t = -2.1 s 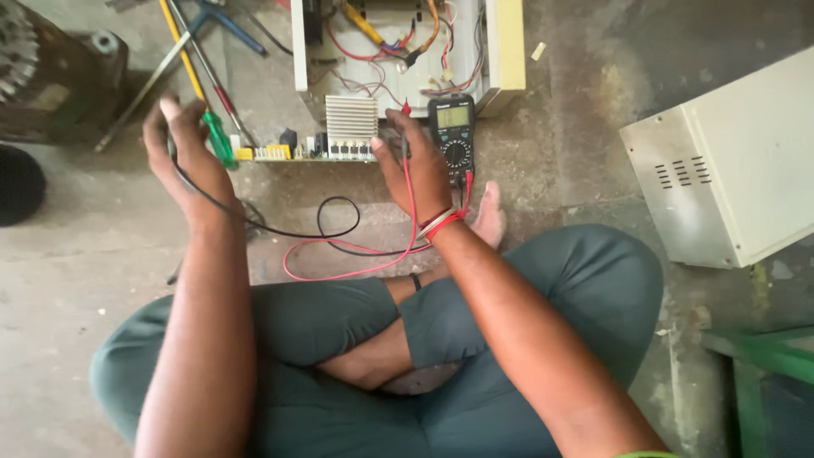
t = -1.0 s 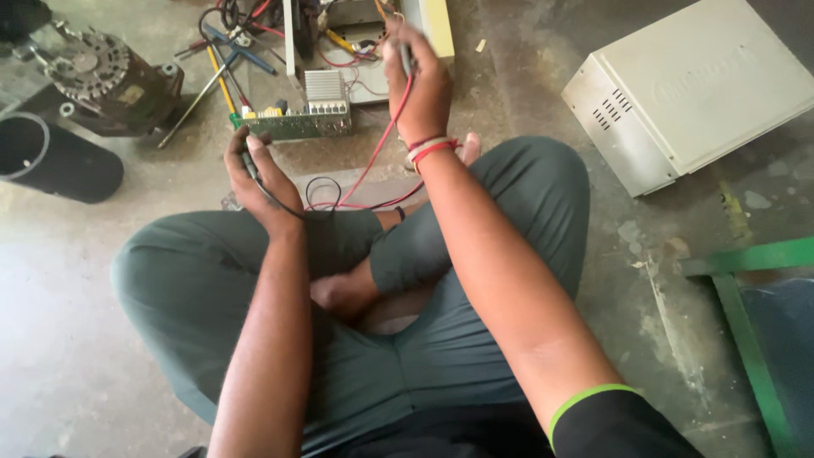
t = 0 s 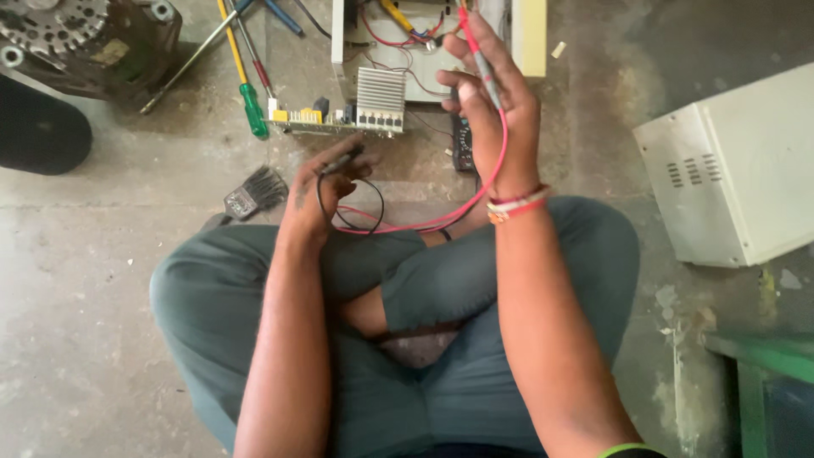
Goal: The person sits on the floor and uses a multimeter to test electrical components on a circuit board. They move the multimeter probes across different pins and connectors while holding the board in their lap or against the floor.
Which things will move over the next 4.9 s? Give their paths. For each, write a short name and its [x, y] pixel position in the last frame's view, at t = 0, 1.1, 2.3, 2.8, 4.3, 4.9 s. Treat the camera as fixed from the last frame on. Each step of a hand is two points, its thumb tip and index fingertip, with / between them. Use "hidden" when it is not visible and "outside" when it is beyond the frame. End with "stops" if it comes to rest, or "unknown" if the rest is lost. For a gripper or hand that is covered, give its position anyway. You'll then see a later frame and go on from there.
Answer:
red multimeter probe: [478, 57] [477, 90] [419, 115] [412, 116] [401, 114] [410, 120]
black multimeter probe: [341, 162] [368, 160] [352, 161] [357, 162] stops
left hand: [342, 185]/[357, 139] [373, 160]/[364, 143] [348, 149]/[361, 143] [352, 151]/[365, 145] stops
right hand: [463, 87]/[477, 18] [462, 91]/[460, 63] [407, 117]/[414, 108] [403, 115]/[408, 109] [391, 115]/[397, 106] [400, 119]/[406, 112]

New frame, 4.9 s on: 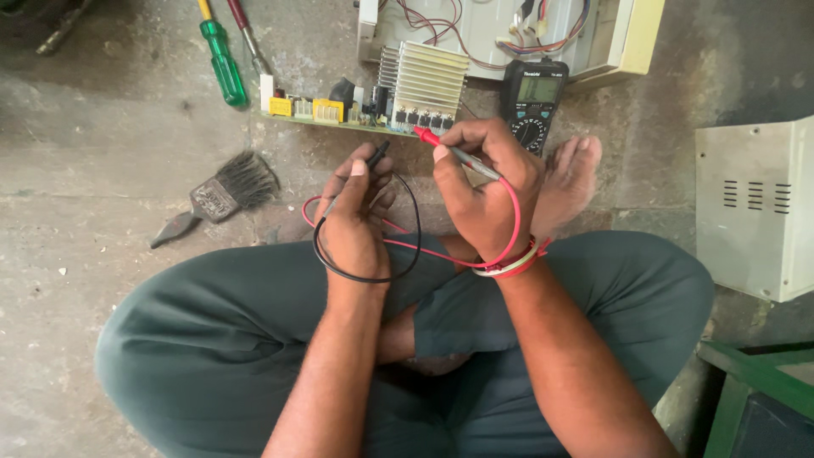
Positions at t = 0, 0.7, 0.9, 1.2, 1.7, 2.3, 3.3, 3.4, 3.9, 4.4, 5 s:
red multimeter probe: [457, 153] [452, 149] [450, 151] [451, 150] [451, 148] [451, 148] [458, 148] [459, 148] [461, 151] [539, 138] hidden
black multimeter probe: [361, 174] [362, 172] [362, 172] [363, 172] [363, 172] [363, 172] [361, 173] [361, 172] [361, 171] [344, 189] [360, 212]
left hand: [356, 167]/[367, 148] [356, 165]/[367, 146] [355, 166]/[366, 146] [356, 166]/[367, 147] [355, 165]/[368, 146] [356, 166]/[367, 147] [354, 165]/[366, 145] [354, 166]/[365, 146] [356, 164]/[367, 145] [309, 165]/[335, 140] [348, 144]/[348, 132]
right hand: [442, 147]/[452, 138] [438, 146]/[449, 138] [436, 147]/[446, 138] [437, 144]/[446, 136] [437, 143]/[445, 132] [436, 144]/[446, 136] [443, 140]/[450, 133] [443, 140]/[451, 133] [446, 142]/[453, 136] [632, 123]/[542, 137] [435, 119]/[403, 123]

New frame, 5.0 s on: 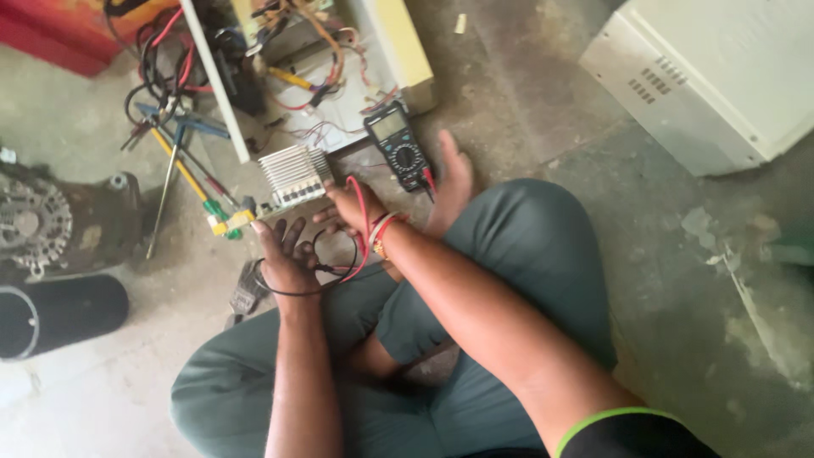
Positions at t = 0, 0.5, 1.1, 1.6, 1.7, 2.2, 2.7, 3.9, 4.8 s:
green circuit board with heat sinks: [277, 197] [280, 208] [256, 220] [299, 252] [299, 260] [261, 251] [275, 228] [290, 210] [289, 198]
black multimeter probe: [309, 263] [307, 267] [303, 272] [300, 289] [300, 293] [297, 311] [294, 281] [276, 262] [284, 263]
left hand: [253, 227]/[286, 219] [261, 219]/[288, 208] [230, 255]/[247, 224] [243, 269]/[254, 257] [241, 264]/[252, 252] [218, 272]/[237, 262] [226, 262]/[251, 239] [226, 229]/[249, 214] [224, 227]/[255, 207]
right hand: [321, 181]/[317, 194] [320, 212]/[318, 216] [341, 148]/[339, 156] [290, 176]/[258, 205] [287, 187]/[261, 197] [288, 191]/[286, 199] [312, 191]/[320, 191] [328, 195]/[342, 192] [319, 187]/[341, 179]

